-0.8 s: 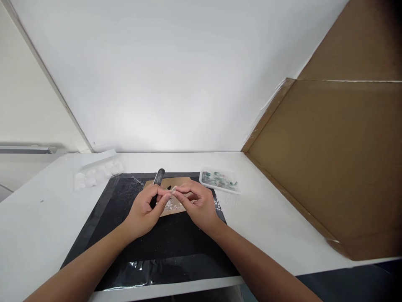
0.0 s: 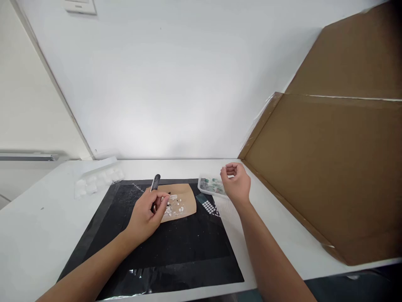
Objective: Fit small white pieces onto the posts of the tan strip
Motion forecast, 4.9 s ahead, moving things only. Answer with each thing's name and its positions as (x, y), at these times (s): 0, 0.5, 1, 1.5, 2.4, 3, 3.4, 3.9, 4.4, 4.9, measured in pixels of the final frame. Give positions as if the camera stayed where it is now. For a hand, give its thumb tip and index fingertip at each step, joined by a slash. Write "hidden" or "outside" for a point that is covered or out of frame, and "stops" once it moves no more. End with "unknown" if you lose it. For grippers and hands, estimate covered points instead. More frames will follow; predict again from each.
black nail file: (154, 189) (156, 190) (157, 191) (158, 192) (158, 191) (158, 190) (158, 191) (154, 187) (160, 191) (165, 191)
small white piece: hidden hidden hidden hidden hidden hidden (232, 175) (173, 195) (172, 201) (174, 201)
left hand: (166, 198)/(168, 200) (167, 201)/(170, 201) (168, 203)/(171, 201) (168, 203)/(171, 201) (168, 203)/(171, 202) (168, 203)/(171, 202) (168, 203)/(171, 203) (167, 197)/(168, 199) (170, 202)/(174, 203) (171, 205)/(176, 203)
right hand: (223, 167)/(225, 167) (226, 174)/(225, 172) (227, 173)/(225, 177) (220, 185)/(220, 180) (220, 177)/(220, 176) (224, 176)/(224, 173) (228, 172)/(227, 173) (180, 198)/(177, 192) (176, 202)/(174, 199) (177, 202)/(175, 200)

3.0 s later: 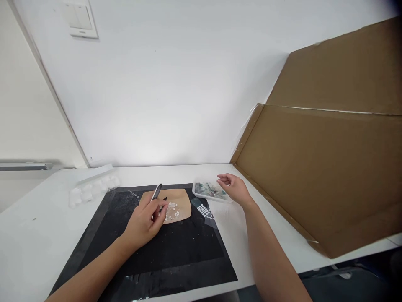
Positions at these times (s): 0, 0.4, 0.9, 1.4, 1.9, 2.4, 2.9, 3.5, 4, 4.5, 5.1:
black nail file: (155, 195) (155, 196) (151, 193) (157, 196) (161, 196) (166, 205) (169, 206) (169, 205) (168, 203) (164, 199) (163, 200)
small white piece: hidden (225, 179) (169, 199) (169, 205) (171, 205) (170, 203) (173, 199) (175, 200) (175, 199) hidden hidden
left hand: (164, 208)/(168, 206) (165, 207)/(167, 207) (163, 201)/(165, 203) (167, 206)/(170, 208) (168, 209)/(172, 207) (168, 206)/(174, 209) (172, 206)/(178, 207) (169, 209)/(169, 227) (167, 205)/(168, 221) (163, 204)/(165, 217) (163, 205)/(163, 218)
right hand: (218, 181)/(217, 178) (221, 176)/(220, 177) (176, 202)/(173, 196) (172, 206)/(170, 203) (173, 206)/(171, 204) (175, 202)/(169, 204) (177, 200)/(176, 204) (177, 202)/(179, 208) (178, 198)/(179, 201) (213, 179)/(212, 176) (212, 179)/(215, 181)

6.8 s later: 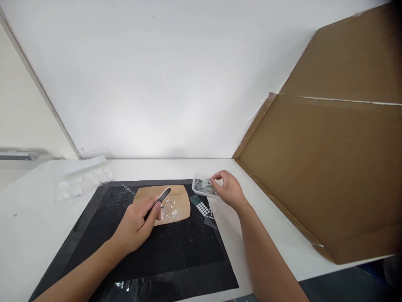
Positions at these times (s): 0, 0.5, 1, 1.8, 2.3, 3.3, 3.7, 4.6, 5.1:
black nail file: (159, 200) (159, 199) (160, 200) (162, 204) (163, 205) stops
small white piece: (211, 179) (196, 181) (173, 199) (170, 201) (171, 201) (174, 197) (173, 197) (171, 200) hidden
left hand: (159, 205)/(158, 218) (159, 206)/(158, 218) (160, 206)/(160, 217) (164, 207)/(164, 221) (164, 210)/(170, 217) (165, 210)/(173, 211) (165, 208)/(171, 213) (165, 207)/(164, 225) (167, 210)/(165, 226)
right hand: (211, 179)/(213, 181) (197, 179)/(198, 183) (174, 201)/(173, 196) (174, 202)/(172, 198) (173, 202)/(172, 202) (175, 200)/(176, 203) (174, 200)/(176, 204) (174, 199)/(175, 205) (207, 174)/(208, 176)

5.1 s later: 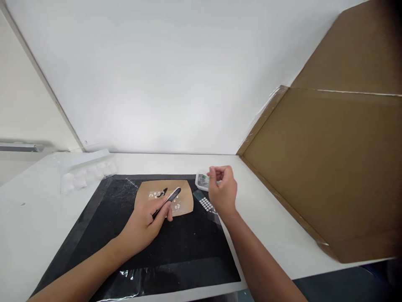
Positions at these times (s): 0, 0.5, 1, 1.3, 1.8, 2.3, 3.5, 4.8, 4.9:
right hand: (211, 169)/(212, 171) (227, 171)/(222, 171) (224, 172)/(221, 173) (227, 170)/(222, 171) (224, 169)/(224, 174) (226, 171)/(224, 174) (214, 178)/(211, 176) (219, 170)/(222, 177) (220, 169)/(222, 176)

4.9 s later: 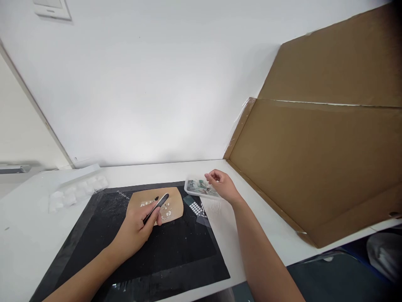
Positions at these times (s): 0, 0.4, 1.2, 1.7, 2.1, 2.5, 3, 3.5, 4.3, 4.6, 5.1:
small white piece: hidden hidden hidden hidden (208, 176) (203, 176) (166, 201) (160, 208) (161, 204) stops
left hand: (160, 210)/(158, 224) (160, 210)/(158, 224) (160, 210)/(159, 223) (160, 209)/(158, 223) (160, 209)/(158, 223) (160, 209)/(159, 223) (162, 208)/(167, 214) (160, 206)/(160, 221) (157, 207)/(157, 223) stops
right hand: (205, 174)/(209, 181) (205, 177)/(209, 179) (211, 178)/(204, 174) (208, 176)/(207, 179) (206, 175)/(209, 182) (201, 174)/(201, 178) (168, 202)/(168, 204) (165, 203)/(168, 210) (166, 199)/(170, 208) stops

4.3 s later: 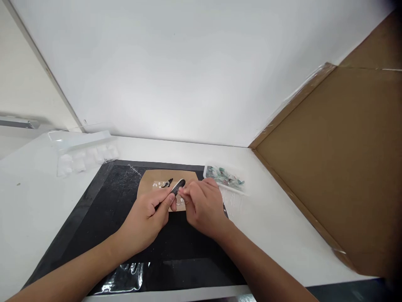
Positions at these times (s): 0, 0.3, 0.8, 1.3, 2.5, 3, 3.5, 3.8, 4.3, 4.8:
small white piece: (180, 190) (181, 191) (180, 191) (182, 189) (181, 188) (195, 176) (191, 177) (185, 185) stops
left hand: (175, 194)/(173, 211) (176, 193)/(172, 211) (178, 195)/(174, 214) (175, 194)/(172, 213) (172, 202)/(182, 188) (174, 193)/(180, 200) (174, 192)/(181, 176) (173, 192)/(178, 181) (175, 193)/(178, 185) (177, 195)/(179, 187)
right hand: (186, 186)/(190, 197) (186, 185)/(191, 197) (186, 185)/(190, 196) (187, 185)/(191, 196) (187, 185)/(190, 193) (197, 177)/(198, 183) (193, 180)/(194, 180) (186, 190)/(188, 188) (187, 187)/(187, 186) (188, 185)/(187, 186)

